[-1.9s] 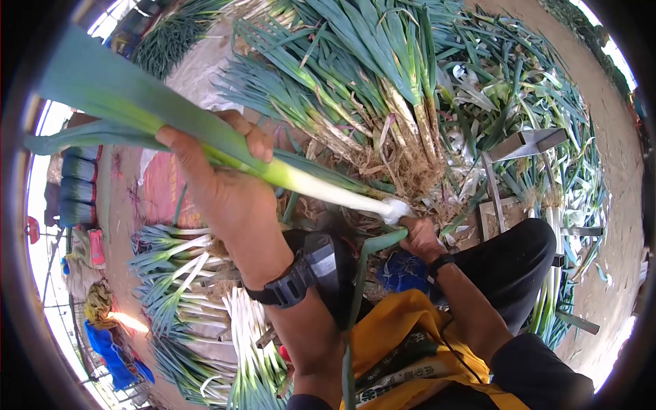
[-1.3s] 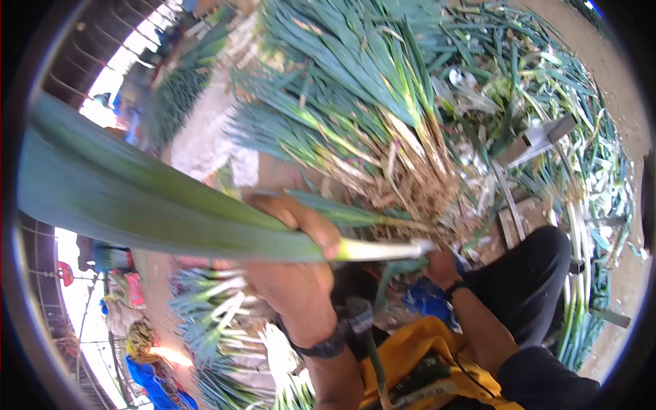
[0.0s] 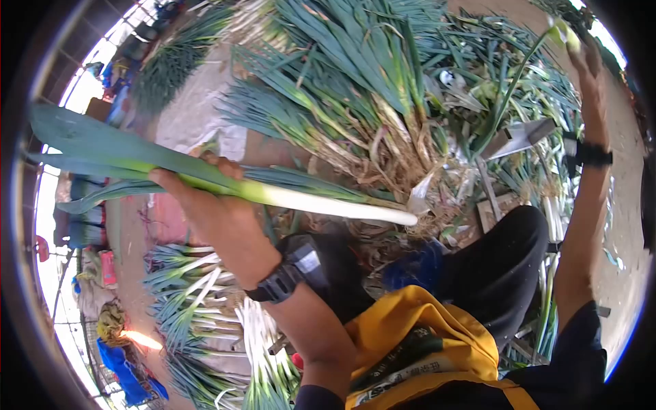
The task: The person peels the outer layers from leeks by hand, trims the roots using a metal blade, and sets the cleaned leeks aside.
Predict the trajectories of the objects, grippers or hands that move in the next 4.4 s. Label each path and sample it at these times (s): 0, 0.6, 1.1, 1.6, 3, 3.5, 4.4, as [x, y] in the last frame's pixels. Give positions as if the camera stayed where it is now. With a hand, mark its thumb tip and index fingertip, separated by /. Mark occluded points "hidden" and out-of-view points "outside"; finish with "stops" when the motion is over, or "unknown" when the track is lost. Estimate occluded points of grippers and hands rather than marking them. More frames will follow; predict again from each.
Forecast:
long leek with clean white stalk: [251, 192] [252, 195] [248, 197] [263, 189] [281, 178] [284, 178] [246, 185]
white leek peel: hidden hidden hidden hidden hidden [359, 241] [437, 204]
left hand: [151, 176]/[195, 156] [151, 187]/[189, 173] [151, 174]/[198, 162] [174, 169]/[207, 150] [202, 152]/[235, 138] [208, 151]/[236, 144] [166, 184]/[200, 164]
right hand: [564, 73]/[563, 52] [434, 202]/[427, 194] [444, 226]/[452, 224] [395, 240]/[395, 218] [376, 238]/[385, 228] [386, 251]/[375, 244] [440, 225]/[437, 209]

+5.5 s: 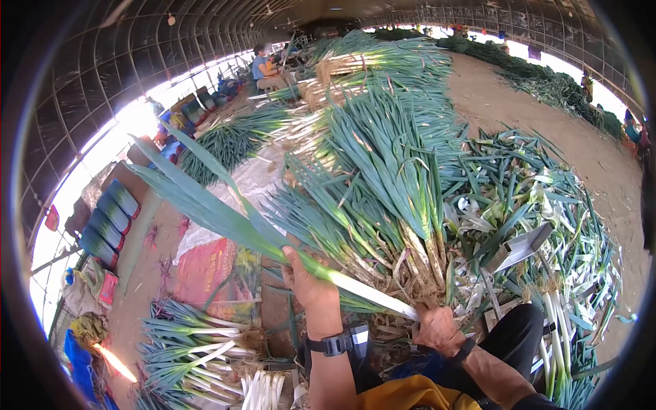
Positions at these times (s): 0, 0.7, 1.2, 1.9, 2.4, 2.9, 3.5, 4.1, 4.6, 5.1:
long leek with clean white stalk: [326, 274] [329, 274] [331, 276] [311, 279] [329, 280] [329, 279] [327, 277] [328, 273] [323, 280] [307, 278]
white leek peel: hidden [420, 308] [423, 319] [511, 287] [458, 310] [454, 318] [461, 327] [472, 325] [458, 340] [534, 224]
left hand: [283, 249]/[296, 253] [283, 248]/[302, 244] [284, 249]/[308, 239] [257, 256]/[288, 236] [259, 255]/[289, 239] [263, 253]/[292, 243] [299, 264]/[293, 252] [312, 269]/[282, 247] [276, 260]/[281, 251] [284, 265]/[267, 252]
right hand: [416, 325]/[421, 313] [425, 318]/[425, 306] [427, 326]/[420, 318] [493, 297]/[494, 297] [456, 330]/[462, 312] [458, 328]/[461, 316] [464, 325]/[465, 314] [477, 322]/[473, 309] [467, 334]/[460, 325] [535, 245]/[543, 220]

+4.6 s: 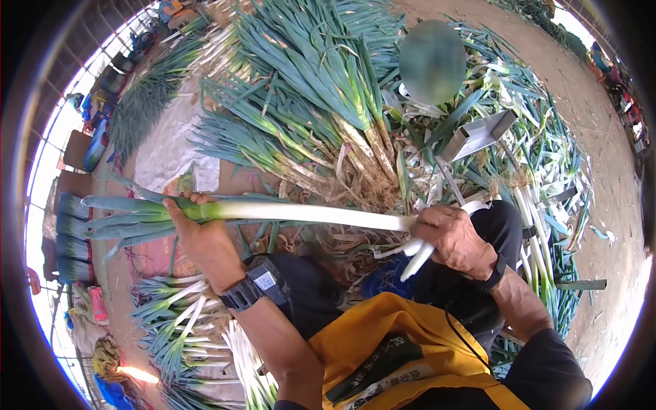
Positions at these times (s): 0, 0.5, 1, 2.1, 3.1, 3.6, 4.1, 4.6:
long leek with clean white stalk: [220, 210] [216, 209] [211, 205] [215, 206] [242, 184] [267, 191] stops
white leek peel: [419, 254] [501, 100] hidden hidden hidden hidden hidden hidden
green outer leek leaf: hidden hidden hidden hidden hidden [184, 134] [213, 102] [161, 174]
left hand: [173, 202]/[179, 188] [183, 204]/[167, 196] [168, 204]/[177, 193] [162, 206]/[176, 186] [172, 190]/[183, 178] [208, 160]/[223, 149] [231, 151]/[243, 138] [248, 151]/[255, 144]
right hand: [429, 246]/[418, 234] [505, 128]/[514, 96] [417, 214]/[410, 190] [426, 231]/[429, 217] [497, 66]/[501, 52] [284, 202]/[277, 173] [280, 207]/[281, 183] [306, 227]/[309, 219]

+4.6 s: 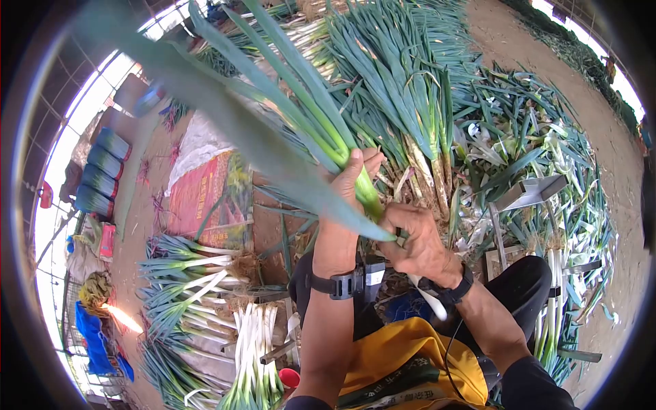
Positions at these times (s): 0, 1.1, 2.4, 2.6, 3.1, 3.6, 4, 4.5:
long leek with clean white stalk: [367, 195] [362, 195] [357, 194] [351, 198] [296, 200] [298, 191] [335, 205] [324, 200]
thin strip of leek skin: hidden hidden [432, 234] [467, 213] [543, 244] hidden hidden hidden
left hand: [359, 152]/[362, 147] [307, 142]/[341, 146] [306, 146]/[357, 151] [268, 152]/[319, 147] [214, 181]/[245, 173] [224, 176]/[253, 169] [222, 184]/[254, 177] [217, 179]/[259, 160]
right hand: [390, 238]/[398, 232] [497, 266]/[501, 235] [430, 240]/[422, 232] [462, 226]/[461, 221] [574, 206]/[572, 204] [593, 236]/[594, 219] [511, 277]/[508, 258] [501, 265]/[511, 250]

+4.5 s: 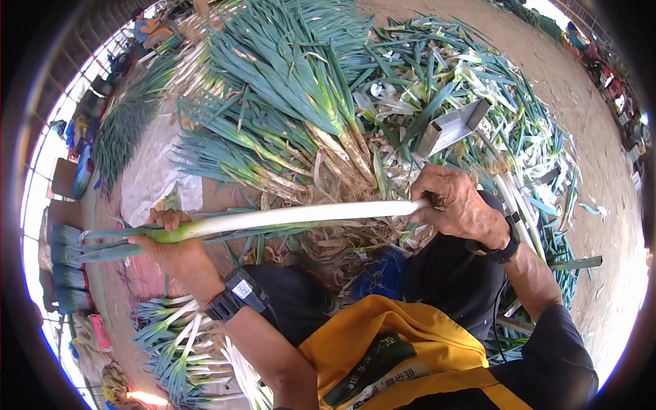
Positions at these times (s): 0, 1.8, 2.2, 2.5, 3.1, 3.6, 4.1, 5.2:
long leek with clean white stalk: [195, 229] [183, 245] [206, 215] [236, 196] [514, 84] [612, 158] [521, 227] [521, 227]
left hand: [129, 241]/[153, 211] [119, 270]/[132, 235] [130, 243]/[145, 215] [157, 211]/[178, 190] [244, 166]/[288, 162] [236, 167]/[267, 165] [238, 162]/[262, 164] [180, 188]/[195, 181]
right hand: [418, 220]/[422, 201] [547, 103]/[541, 100] [418, 261]/[400, 241] [312, 241]/[301, 222] [523, 81]/[506, 73] [610, 179]/[614, 157] [556, 211]/[555, 195] [305, 187]/[304, 184]

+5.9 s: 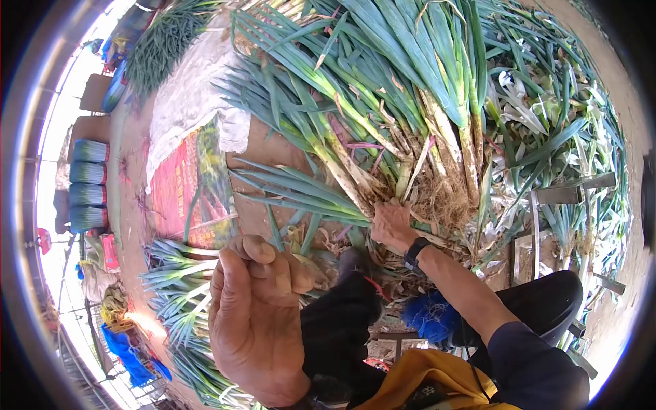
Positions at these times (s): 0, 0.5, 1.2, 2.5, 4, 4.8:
unpeeled leek with muddy stalk: [326, 156] [321, 167] outside outside hidden hidden
left hand: [219, 258]/[258, 251] [213, 262]/[248, 256] [215, 307]/[252, 292] [152, 362]/[170, 329] [253, 360]/[283, 265] [349, 359]/[349, 277]
right hand: [375, 220]/[378, 212] [382, 232]/[391, 216] [409, 242]/[403, 234] [467, 287]/[469, 273] [455, 393]/[462, 353] [394, 373]/[403, 343]

